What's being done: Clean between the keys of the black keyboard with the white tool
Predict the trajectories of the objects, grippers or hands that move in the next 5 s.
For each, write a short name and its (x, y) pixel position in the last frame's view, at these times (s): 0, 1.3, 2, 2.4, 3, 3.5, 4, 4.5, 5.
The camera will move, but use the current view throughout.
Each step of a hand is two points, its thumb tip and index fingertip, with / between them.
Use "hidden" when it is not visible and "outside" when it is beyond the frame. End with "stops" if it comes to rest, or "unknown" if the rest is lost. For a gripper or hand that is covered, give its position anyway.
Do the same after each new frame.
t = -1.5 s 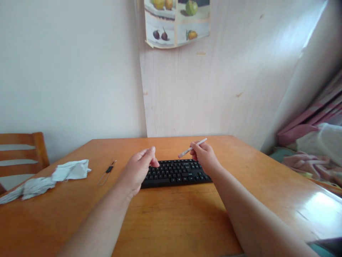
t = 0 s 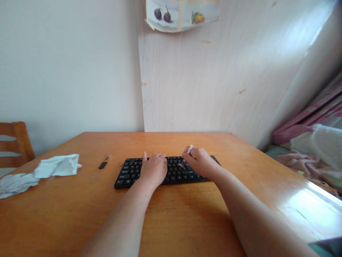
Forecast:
small white cleaning brush: (186, 156) (186, 163) (198, 144) (188, 151) (189, 153) (190, 156) (193, 155) (192, 148) (192, 154)
left hand: (166, 159)/(167, 162) (166, 159)/(166, 164) (176, 152)/(175, 163) (169, 155)/(168, 161) (172, 158)/(170, 163) (171, 158)/(169, 163) (171, 157)/(169, 163) (184, 157)/(183, 167) (174, 150)/(172, 164)
right hand: (184, 153)/(191, 164) (183, 158)/(188, 166) (198, 139)/(196, 144) (185, 149)/(185, 155) (186, 152)/(193, 161) (188, 153)/(195, 162) (191, 149)/(194, 157) (190, 143)/(189, 150) (188, 150)/(192, 154)

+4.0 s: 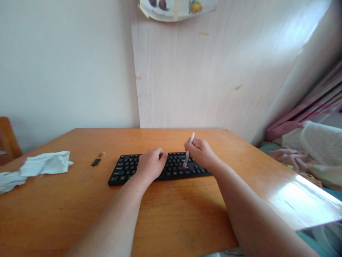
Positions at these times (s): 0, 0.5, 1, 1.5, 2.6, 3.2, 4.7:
small white cleaning brush: (189, 151) (188, 144) (188, 150) (179, 156) (187, 154) (197, 143) (194, 156)
left hand: (167, 153)/(165, 159) (179, 153)/(178, 163) (170, 146)/(167, 160) (166, 146)/(165, 158) (168, 147)/(165, 158) (168, 149)/(165, 159) (170, 151)/(166, 161)
right hand: (186, 145)/(190, 153) (186, 138)/(185, 146) (184, 146)/(188, 150) (174, 157)/(178, 158) (184, 155)/(186, 156) (193, 144)/(194, 147) (192, 156)/(195, 160)

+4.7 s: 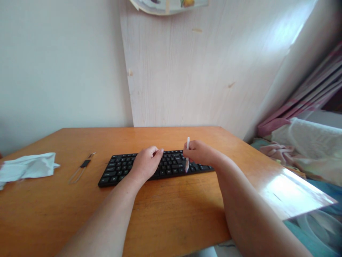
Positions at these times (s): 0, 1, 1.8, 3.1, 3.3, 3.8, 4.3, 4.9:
small white cleaning brush: (188, 154) (188, 154) (186, 144) (207, 124) (212, 126) (208, 146) (197, 146) (182, 143)
black keyboard: (158, 166) (158, 166) (158, 166) (158, 166) (158, 166) (157, 166) (144, 170) (146, 167)
left hand: (164, 150)/(160, 160) (164, 150)/(160, 160) (165, 147)/(166, 155) (167, 150)/(163, 159) (168, 151)/(161, 161) (171, 160)/(164, 157) (175, 183)/(165, 150) (174, 182)/(162, 151)
right hand: (186, 154)/(189, 158) (185, 153)/(189, 156) (183, 141)/(186, 145) (204, 120)/(204, 121) (207, 124)/(205, 123) (203, 143)/(200, 142) (194, 142)/(191, 143) (179, 143)/(181, 145)

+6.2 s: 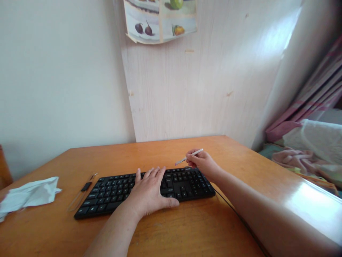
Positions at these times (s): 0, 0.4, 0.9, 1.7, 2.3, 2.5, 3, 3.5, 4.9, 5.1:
small white cleaning brush: (189, 157) (186, 160) (197, 158) (195, 159) (185, 165) (181, 171) (181, 171) (184, 168) (188, 171) (189, 165)
right hand: (186, 155)/(188, 158) (183, 161)/(185, 163) (195, 159)/(197, 161) (193, 160)/(196, 162) (182, 167)/(183, 170) (178, 173)/(178, 175) (178, 173)/(179, 175) (181, 169)/(182, 173) (184, 170)/(186, 175) (185, 166)/(187, 171)

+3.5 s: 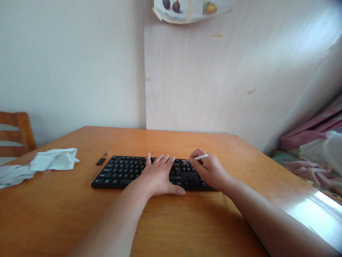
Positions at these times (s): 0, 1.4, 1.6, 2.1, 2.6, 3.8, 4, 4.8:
small white cleaning brush: (195, 159) (198, 162) (200, 157) (202, 157) (203, 156) (200, 167) (202, 171) (199, 169)
right hand: (191, 159)/(192, 164) (194, 160)/(196, 165) (196, 157)/(197, 162) (198, 157)/(198, 162) (200, 155)/(201, 160) (196, 168)/(199, 173) (197, 168)/(201, 174) (193, 167)/(197, 174)

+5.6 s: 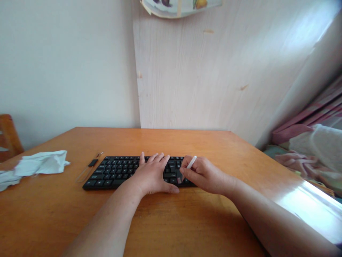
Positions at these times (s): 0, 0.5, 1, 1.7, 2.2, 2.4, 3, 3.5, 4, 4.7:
small white cleaning brush: (188, 169) (189, 169) (199, 159) (195, 168) (200, 151) (198, 151) (196, 159) (200, 169) (197, 156) (195, 153)
right hand: (182, 171)/(186, 177) (184, 169)/(187, 177) (193, 158)/(198, 165) (191, 166)/(195, 173) (196, 152)/(199, 158) (195, 151)/(196, 155) (193, 159)/(198, 165) (195, 168)/(201, 172) (194, 154)/(199, 161) (192, 154)/(193, 158)

